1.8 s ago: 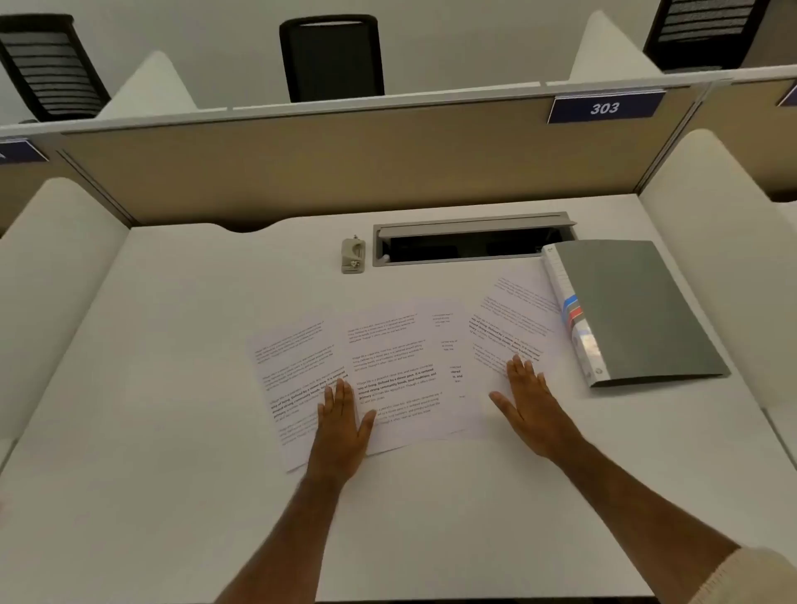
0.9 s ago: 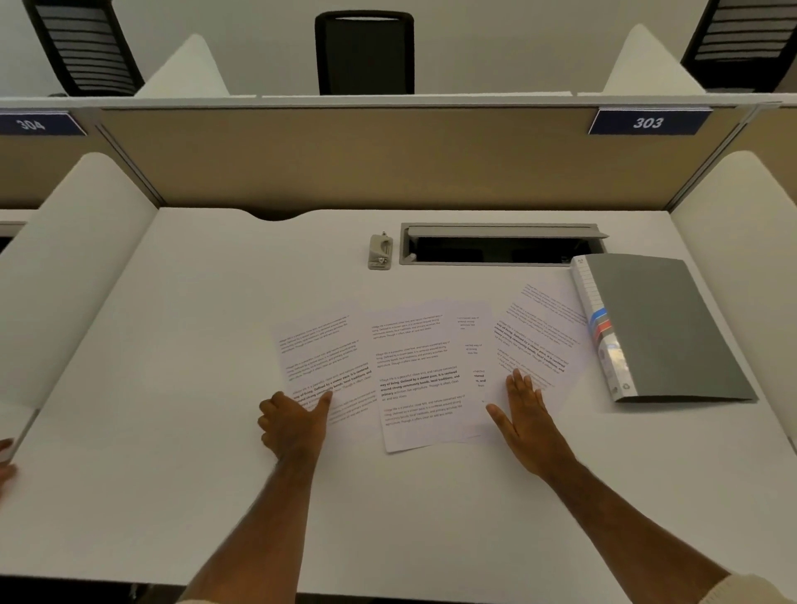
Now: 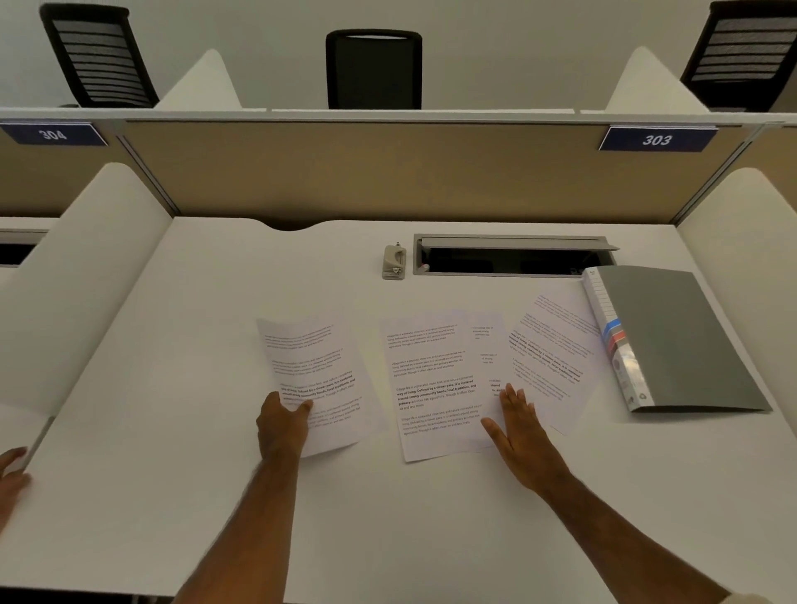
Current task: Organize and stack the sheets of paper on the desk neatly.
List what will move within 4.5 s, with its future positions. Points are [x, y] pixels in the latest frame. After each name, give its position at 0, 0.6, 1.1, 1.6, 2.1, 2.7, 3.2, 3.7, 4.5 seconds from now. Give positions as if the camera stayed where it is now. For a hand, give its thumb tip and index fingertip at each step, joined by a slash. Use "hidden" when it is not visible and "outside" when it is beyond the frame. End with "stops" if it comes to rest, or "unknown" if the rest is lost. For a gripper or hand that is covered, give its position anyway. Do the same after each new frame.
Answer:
printed sheet of paper: [321, 382] [383, 326] [490, 373] [516, 400] [534, 410] [546, 418] [550, 406] [538, 382] hidden
printed sheet of paper: [435, 385] [435, 385] [435, 385] [435, 385] [441, 383] [442, 383] [434, 357] [472, 370] [463, 354]
left hand: [311, 404]/[292, 402] [364, 348]/[344, 336] [465, 394]/[445, 373] [429, 390]/[421, 397] [434, 404]/[391, 402] [423, 399]/[403, 402] [400, 374]/[386, 367] [430, 391]/[413, 376] [422, 388]/[415, 368]
right hand: [487, 421]/[507, 387] [495, 393]/[505, 374] [534, 378]/[531, 371] [547, 401]/[550, 394] [564, 412]/[568, 405] [576, 417]/[579, 411] [580, 408]/[581, 397] [548, 386]/[548, 372] [503, 361]/[503, 352]

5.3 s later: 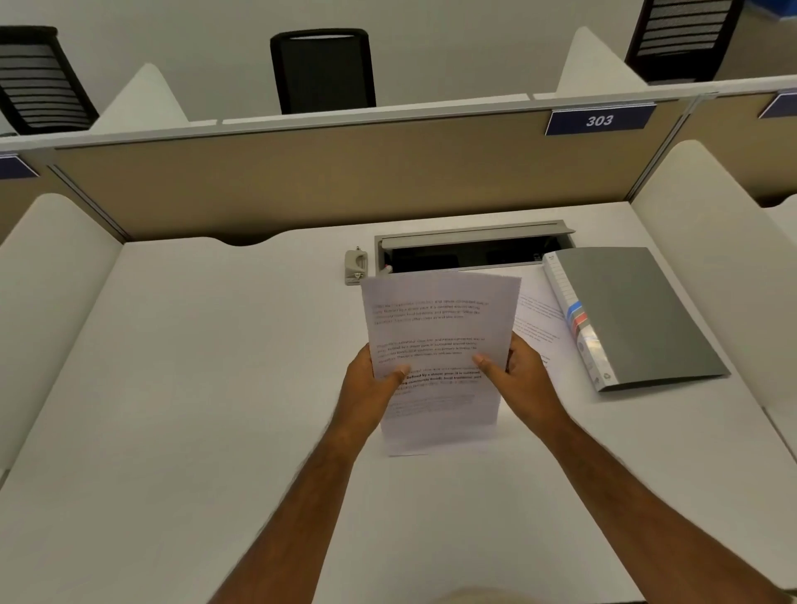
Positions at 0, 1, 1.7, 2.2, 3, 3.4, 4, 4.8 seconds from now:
printed sheet of paper: [441, 361] [520, 388] [525, 387] [526, 395] [504, 391] hidden hidden hidden
printed sheet of paper: hidden [423, 380] [422, 385] [418, 389] [416, 390] [431, 387] [421, 356] [415, 359]
left hand: [408, 365]/[397, 345] [418, 387]/[379, 385] [406, 393]/[373, 387] [381, 386]/[373, 395] [364, 383]/[361, 380] [380, 395]/[373, 382] [375, 379]/[370, 358] [382, 375]/[379, 356]
right hand: [479, 354]/[482, 334] [546, 382]/[551, 366] [550, 380]/[554, 366] [549, 387]/[554, 372] [494, 386]/[503, 362] [485, 362]/[486, 347] [455, 362]/[465, 338] [450, 370]/[452, 347]

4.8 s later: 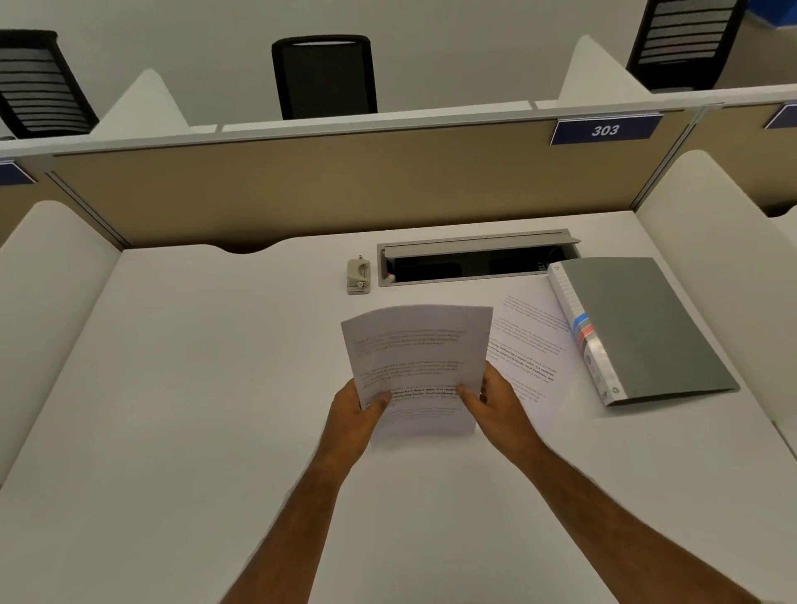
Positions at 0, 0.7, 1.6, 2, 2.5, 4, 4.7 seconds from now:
printed sheet of paper: [421, 374] [401, 388] [391, 399] [397, 414] [385, 455] hidden hidden
printed sheet of paper: [528, 349] [518, 342] [507, 347] [479, 361] [432, 408] [440, 371] [447, 385]
left hand: [387, 391]/[384, 370] [374, 391]/[363, 372] [365, 404]/[353, 386] [369, 418]/[358, 397] [385, 437]/[374, 415] [397, 387]/[393, 359] [411, 387]/[413, 368]
right hand: [457, 385]/[458, 362] [467, 377]/[477, 364] [472, 379]/[486, 353] [452, 393]/[459, 365] [416, 443]/[417, 407] [487, 377]/[494, 365] [488, 382]/[498, 363]

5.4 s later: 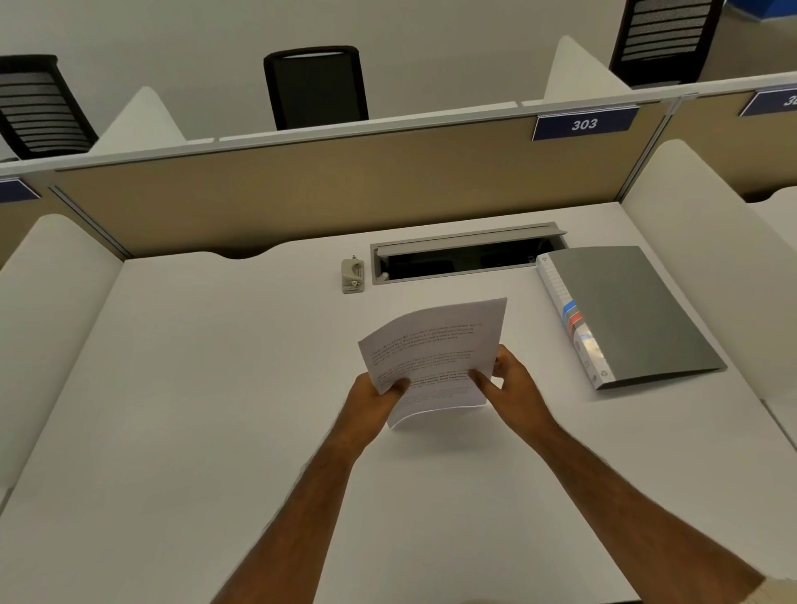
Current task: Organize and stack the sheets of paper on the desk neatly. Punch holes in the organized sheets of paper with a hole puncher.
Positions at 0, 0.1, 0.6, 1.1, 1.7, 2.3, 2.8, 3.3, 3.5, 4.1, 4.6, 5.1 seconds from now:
printed sheet of paper: [436, 359] [435, 357] [426, 347] [432, 329] [433, 325] [434, 327] [434, 327] [436, 359] [434, 378] [443, 410] [460, 419] [451, 421]
small grey hole puncher: [352, 275] [352, 275] [352, 275] [352, 275] [352, 275] [353, 274] [349, 289] [344, 344] [344, 375] [371, 424] [394, 432] [396, 430]
left hand: [406, 376]/[408, 360] [405, 372]/[407, 357] [402, 346]/[392, 332] [382, 320]/[376, 317] [347, 276]/[338, 271] [351, 264]/[341, 262] [345, 284]/[338, 280] [336, 346]/[331, 334] [336, 376]/[330, 364] [362, 426]/[355, 415] [391, 431]/[382, 420] [393, 428]/[384, 421]
right hand: [470, 372]/[475, 351] [469, 369]/[475, 350] [460, 350]/[464, 337] [462, 333]/[468, 327] [460, 328]/[466, 323] [461, 332]/[466, 327] [463, 332]/[468, 327] [467, 359]/[474, 351] [465, 375]/[470, 364] [476, 409]/[481, 396] [492, 420]/[497, 408] [483, 420]/[487, 407]

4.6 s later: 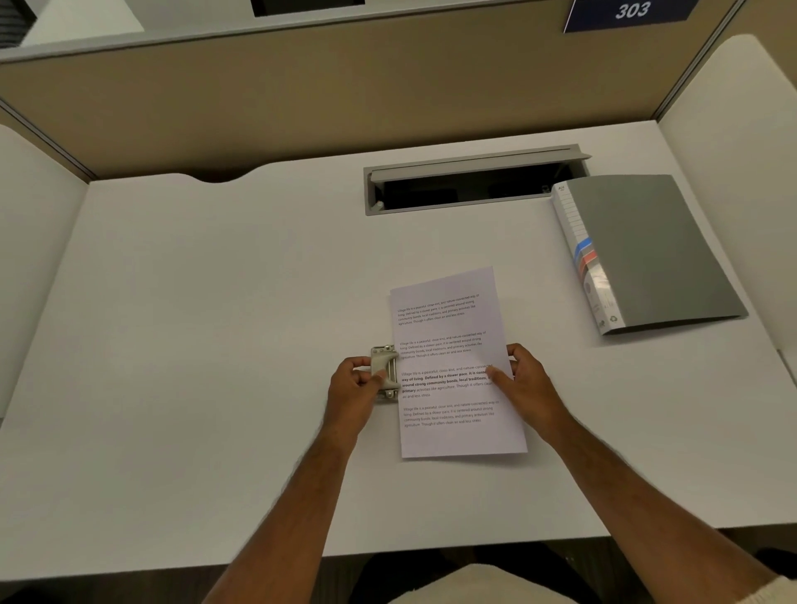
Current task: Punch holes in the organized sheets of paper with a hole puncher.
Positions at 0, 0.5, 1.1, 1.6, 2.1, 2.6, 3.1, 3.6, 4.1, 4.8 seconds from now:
left hand: [381, 373]/[372, 362] [383, 371]/[374, 363] [380, 358]/[369, 354] [369, 321]/[367, 328] [359, 332]/[366, 328] [359, 333]/[367, 323] [358, 334]/[369, 326] [358, 335]/[370, 327] [362, 332]/[368, 327] [368, 328]/[368, 333]
right hand: [488, 365]/[494, 353] [478, 365]/[484, 352] [477, 370]/[482, 356] [476, 369]/[481, 356] [476, 370]/[480, 356] [475, 370]/[479, 356] [474, 371]/[479, 358] [475, 371]/[478, 356] [475, 371]/[479, 355] [501, 365]/[505, 351]

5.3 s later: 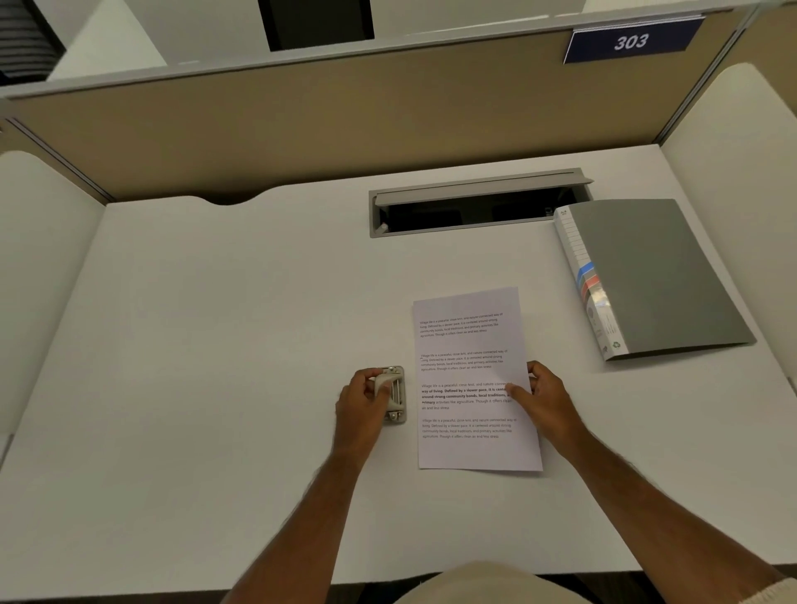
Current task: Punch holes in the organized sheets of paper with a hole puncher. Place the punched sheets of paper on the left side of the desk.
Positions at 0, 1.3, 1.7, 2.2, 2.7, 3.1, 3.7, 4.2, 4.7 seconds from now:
printed sheet of paper: [474, 380] [445, 322] [443, 319] [441, 318] [435, 319] [434, 334] [449, 333] [455, 349] [450, 349]
small grey hole puncher: [392, 395] [343, 252] [345, 224] stops
left hand: [385, 381]/[383, 373] [340, 236]/[336, 231] [342, 207]/[338, 207] [345, 209]/[336, 207] [364, 260]/[356, 254] [395, 327]/[395, 323] [408, 348]/[403, 327] [413, 366]/[417, 346] [406, 369]/[410, 350]
right hand: [506, 384]/[511, 369] [475, 323]/[479, 316] [473, 322]/[476, 314] [472, 322]/[475, 313] [471, 324]/[475, 315] [473, 341]/[478, 328] [491, 356]/[492, 330] [490, 364]/[491, 341] [477, 372]/[479, 349]

